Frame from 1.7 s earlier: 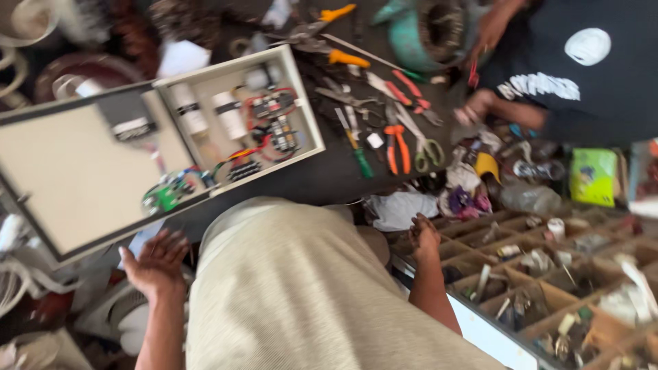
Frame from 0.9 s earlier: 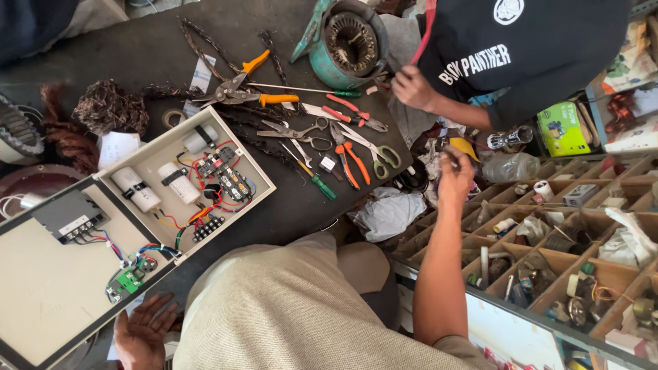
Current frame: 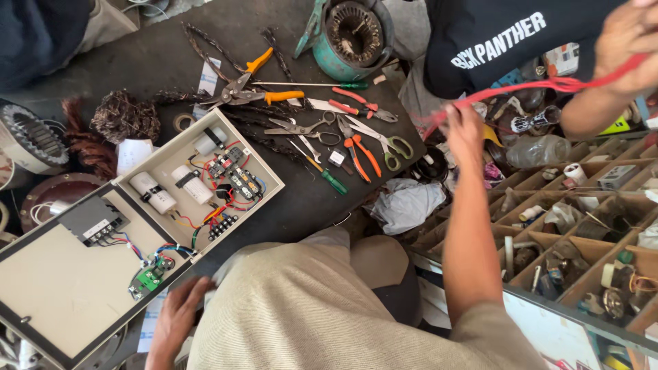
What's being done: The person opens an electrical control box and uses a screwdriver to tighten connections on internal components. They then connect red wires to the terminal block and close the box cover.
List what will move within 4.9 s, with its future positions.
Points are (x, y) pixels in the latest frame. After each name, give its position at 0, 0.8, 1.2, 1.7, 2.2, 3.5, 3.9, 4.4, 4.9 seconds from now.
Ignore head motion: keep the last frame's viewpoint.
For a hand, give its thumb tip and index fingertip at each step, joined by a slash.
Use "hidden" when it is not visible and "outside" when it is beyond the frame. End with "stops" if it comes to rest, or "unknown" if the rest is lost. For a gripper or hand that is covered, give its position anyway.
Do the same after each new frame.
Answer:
red wire pair: (524, 86) (425, 143) (282, 171) (391, 262) (441, 283) (339, 238) (345, 232) (348, 235) (352, 220)
left hand: (205, 280)/(213, 282) (442, 209)/(452, 243) (199, 109)/(262, 132) (329, 208)/(345, 214) (396, 253)/(383, 222) (309, 214)/(313, 203) (302, 204)/(305, 199) (289, 199)/(299, 198) (110, 329)/(113, 311)
right hand: (448, 107)/(445, 106) (415, 187)/(402, 166) (461, 197)/(465, 194) (584, 221)/(603, 210) (536, 201)/(539, 206) (307, 208)/(307, 195) (294, 200)/(299, 193) (294, 211)/(278, 195) (278, 204)/(267, 199)

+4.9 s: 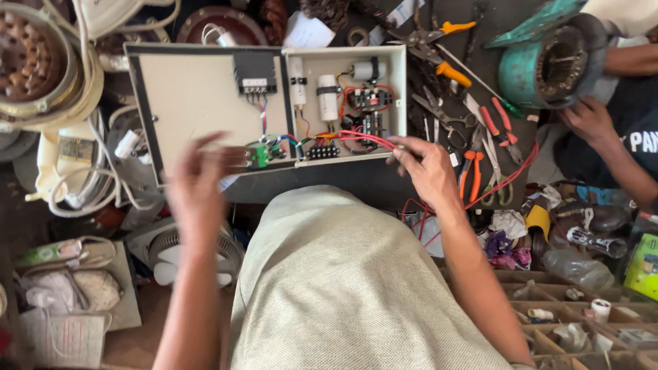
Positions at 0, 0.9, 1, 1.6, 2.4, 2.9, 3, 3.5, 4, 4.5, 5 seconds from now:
red wire pair: (432, 211) (437, 187) (439, 186) (442, 189) (452, 193) (452, 197) (453, 197) (456, 200) stops
left hand: (221, 148)/(228, 136) (109, 175)/(114, 167) (108, 175)/(112, 167) (111, 171)/(114, 163) (131, 197)/(148, 200) (247, 183)/(241, 172) (248, 180)/(241, 171) (248, 178)/(237, 169) (229, 177)/(220, 166) (260, 177)/(259, 166) (263, 176)/(260, 168)
right hand: (398, 152)/(390, 140) (337, 139)/(334, 134) (339, 139)/(336, 134) (336, 144)/(336, 142) (328, 141)/(336, 153) (328, 146)/(336, 155) stops

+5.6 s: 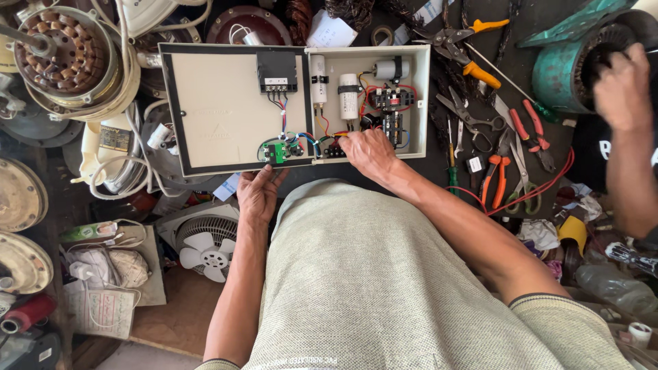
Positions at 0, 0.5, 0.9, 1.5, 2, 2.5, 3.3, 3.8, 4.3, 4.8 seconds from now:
left hand: (267, 167)/(262, 161) (269, 168)/(263, 159) (271, 168)/(264, 157) (286, 166)/(282, 155) (274, 168)/(263, 158) (272, 168)/(261, 158) (283, 166)/(276, 156) (271, 167)/(260, 158) (270, 168)/(259, 159) (283, 168)/(276, 156)

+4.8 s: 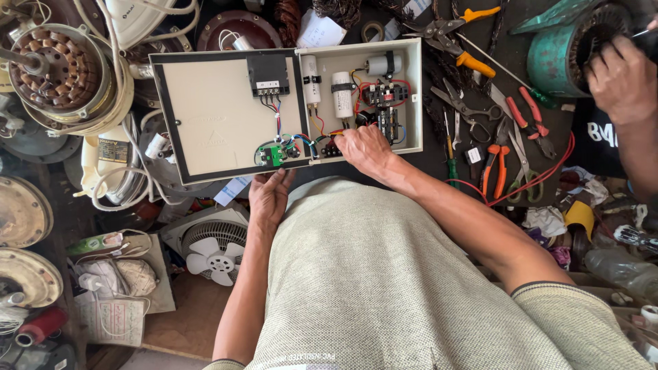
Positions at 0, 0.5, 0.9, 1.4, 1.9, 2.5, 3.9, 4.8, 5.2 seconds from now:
red wire pair: (481, 195) (490, 199) (504, 204) (534, 266) (553, 307) (569, 276) hidden hidden hidden
small black cover with white label: (474, 155) (474, 155) (474, 155) (474, 155) (474, 155) (474, 155) (420, 125) (383, 125) (383, 126)
left hand: (279, 171)/(271, 159) (288, 168)/(283, 152) (287, 165)/(287, 151) (278, 158)/(280, 151) (273, 176)/(277, 173) (281, 177)/(285, 177) (289, 178)/(264, 200) (296, 178)/(269, 200) (296, 179)/(271, 201)
right hand: (341, 136)/(355, 151) (351, 142)/(356, 144) (521, 173)/(524, 163) unknown

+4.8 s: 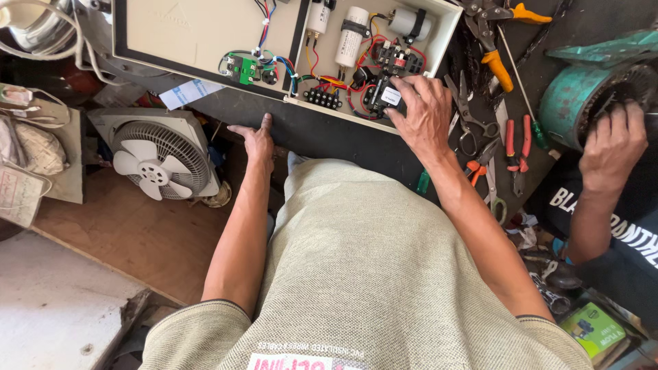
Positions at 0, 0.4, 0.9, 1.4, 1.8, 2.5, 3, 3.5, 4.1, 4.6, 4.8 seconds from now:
small black cover with white label: (391, 97) (390, 98) (388, 97) (387, 96) (389, 97) (390, 91) (390, 92) (387, 94) (390, 93) (415, 78) (417, 66)
left hand: (268, 115)/(228, 128) (268, 116)/(229, 129) (268, 116)/(229, 128) (269, 116)/(228, 128) (269, 117)/(229, 129) (270, 116)/(228, 128) (269, 116)/(227, 128) (275, 135)/(253, 135) (337, 139)/(334, 138) (384, 117)/(375, 54) (408, 91)/(409, 28)
right hand: (387, 113)/(395, 80) (386, 115)/(393, 82) (385, 115)/(390, 82) (387, 114)/(404, 71) (389, 113)/(400, 82) (389, 111)/(402, 78) (388, 108)/(402, 83) (394, 112)/(409, 82) (386, 110)/(395, 77) (401, 91)/(413, 65) (406, 72)/(420, 61)

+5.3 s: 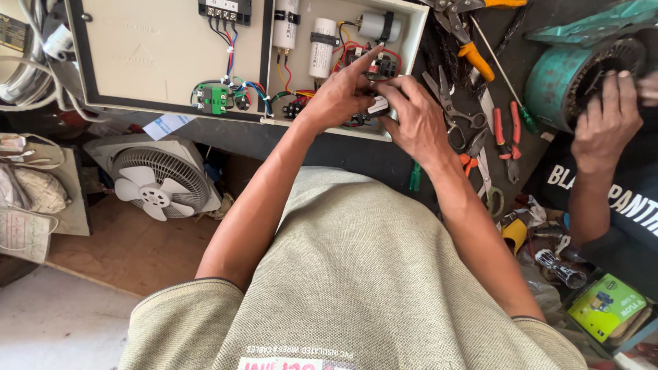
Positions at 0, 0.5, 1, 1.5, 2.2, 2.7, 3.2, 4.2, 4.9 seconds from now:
small black cover with white label: (378, 104) (367, 103) (365, 103) (365, 104) (366, 102) (374, 105) (375, 107) (365, 108) (365, 108)
left hand: (370, 103)/(377, 43) (342, 99)/(340, 67) (344, 106)/(344, 74) (355, 110)/(334, 60) (356, 110)/(327, 55) (361, 146)/(365, 95) (360, 143)/(363, 95) (355, 142)/(357, 100) (357, 142)/(357, 101)
right hand: (380, 122)/(378, 85) (364, 122)/(373, 89) (364, 123)/(371, 89) (364, 123)/(374, 89) (373, 114)/(384, 84) (458, 156)/(462, 145) (427, 165)/(430, 157) (370, 100)/(370, 94) (368, 92)/(375, 98)

